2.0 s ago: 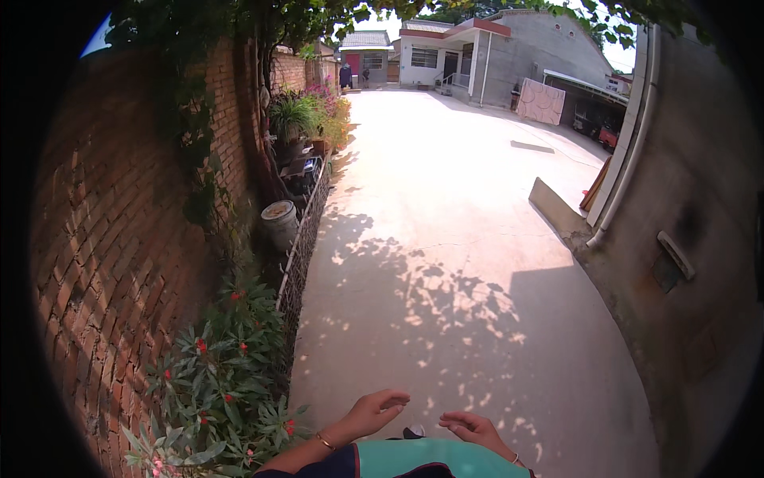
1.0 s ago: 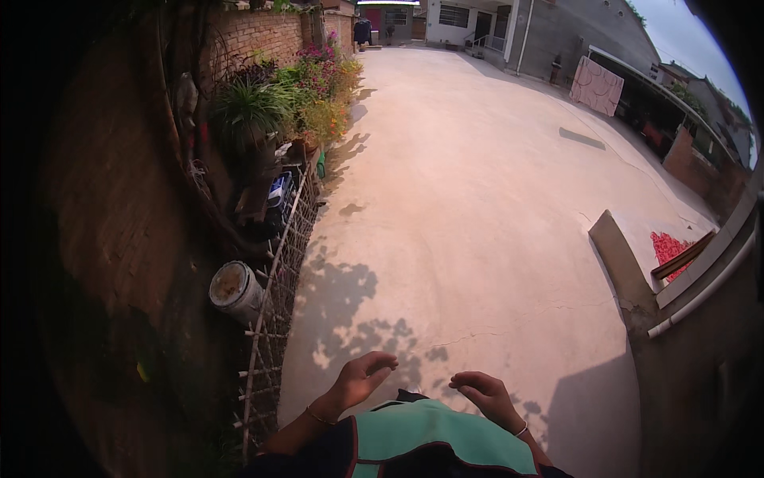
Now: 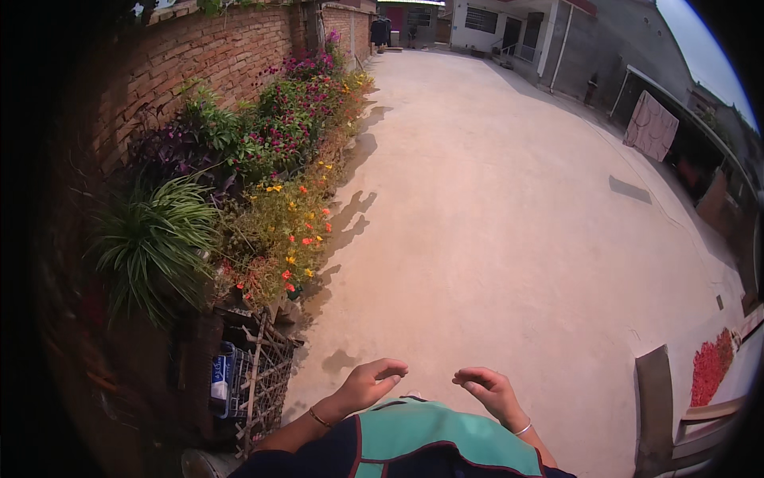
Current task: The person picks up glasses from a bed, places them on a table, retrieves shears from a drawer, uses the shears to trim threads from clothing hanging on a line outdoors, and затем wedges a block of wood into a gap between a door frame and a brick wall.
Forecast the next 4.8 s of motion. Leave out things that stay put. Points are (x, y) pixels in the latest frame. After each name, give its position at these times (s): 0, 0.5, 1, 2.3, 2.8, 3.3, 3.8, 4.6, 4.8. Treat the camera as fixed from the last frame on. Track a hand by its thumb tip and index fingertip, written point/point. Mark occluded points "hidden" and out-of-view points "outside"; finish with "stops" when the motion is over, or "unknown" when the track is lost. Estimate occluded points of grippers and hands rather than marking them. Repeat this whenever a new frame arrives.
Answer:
left hand: (396, 380)/(404, 370) (377, 181)/(379, 177) (407, 113)/(409, 112) (403, 67)/(402, 67) (409, 54)/(410, 55) (392, 50)/(392, 52) (392, 44)/(395, 47) (378, 40)/(379, 43) (375, 40)/(376, 44)
right hand: (466, 386)/(459, 376) (426, 178)/(421, 176) (427, 115)/(424, 115) (421, 61)/(419, 62) (428, 58)/(427, 60) (406, 48)/(403, 50) (406, 46)/(403, 48) (390, 41)/(387, 43) (386, 41)/(382, 43)

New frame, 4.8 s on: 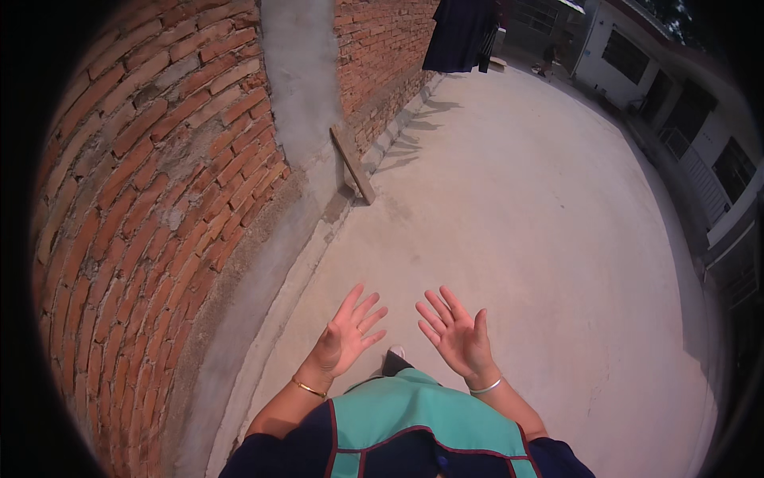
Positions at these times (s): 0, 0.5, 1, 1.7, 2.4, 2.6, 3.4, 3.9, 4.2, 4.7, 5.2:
short wooden plank: (352, 165) (352, 165) (352, 165) (354, 166) (366, 194) (389, 297) outside hidden hidden hidden hidden
left hand: (324, 326)/(362, 285) (313, 127)/(326, 137) (331, 112)/(334, 125) (347, 141)/(345, 145) (370, 157)/(361, 163) (398, 290)/(386, 293) unknown
right hand: (489, 307)/(441, 288) (376, 114)/(360, 123) (356, 110)/(351, 118) (355, 137)/(352, 136) (360, 150)/(352, 155) (375, 271)/(369, 281) unknown

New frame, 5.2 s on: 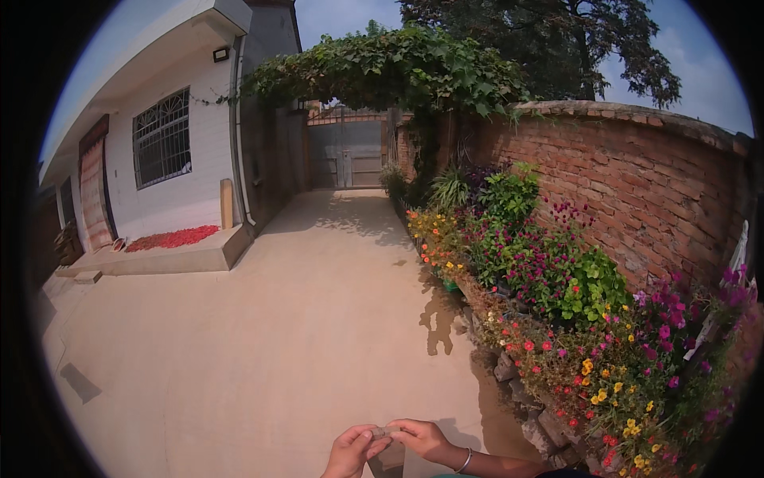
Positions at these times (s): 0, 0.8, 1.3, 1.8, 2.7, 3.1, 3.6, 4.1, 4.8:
short wooden plank: (386, 455) (339, 250) (334, 212) (335, 195) (342, 177) (344, 172) (345, 168) (353, 165) (364, 164)
left hand: (367, 435)/(375, 431) (325, 241)/(328, 242) (328, 207)/(331, 208) (332, 192)/(334, 192) (340, 175)/(342, 176) (343, 171)/(344, 171) (343, 167)/(345, 168) (351, 165)/(352, 166) (364, 164)/(365, 165)
right hand: (393, 437)/(387, 428) (336, 241)/(335, 240) (336, 207)/(335, 207) (337, 192)/(337, 193) (344, 176)/(343, 176) (346, 171)/(346, 171) (346, 167)/(346, 167) (353, 164)/(353, 164) (365, 163)/(366, 163)

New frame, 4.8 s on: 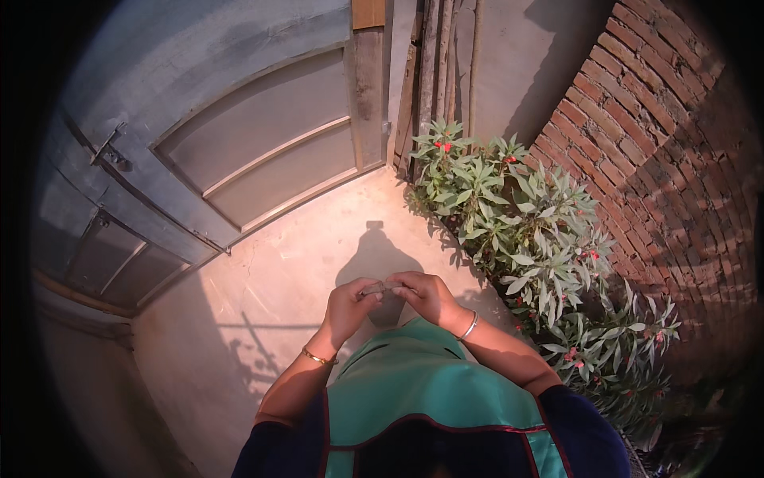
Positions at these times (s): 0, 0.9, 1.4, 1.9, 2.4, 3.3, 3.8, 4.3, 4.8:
short wooden plank: (384, 306) (392, 94) (405, 99) (397, 98) (399, 120) (415, 109) hidden hidden hidden
left hand: (376, 297)/(378, 286) (390, 100)/(391, 96) (404, 98)/(407, 97) (381, 99)/(385, 99) (389, 117)/(390, 121) (412, 114)/(414, 115) (397, 132)/(408, 135) (437, 226)/(442, 244) (543, 449)/(536, 456)
right hand: (398, 293)/(391, 280) (399, 91)/(399, 86) (412, 89)/(410, 84) (405, 80)/(403, 77) (396, 117)/(390, 119) (412, 108)/(410, 109) (409, 121)/(411, 130) (425, 240)/(441, 246) outside

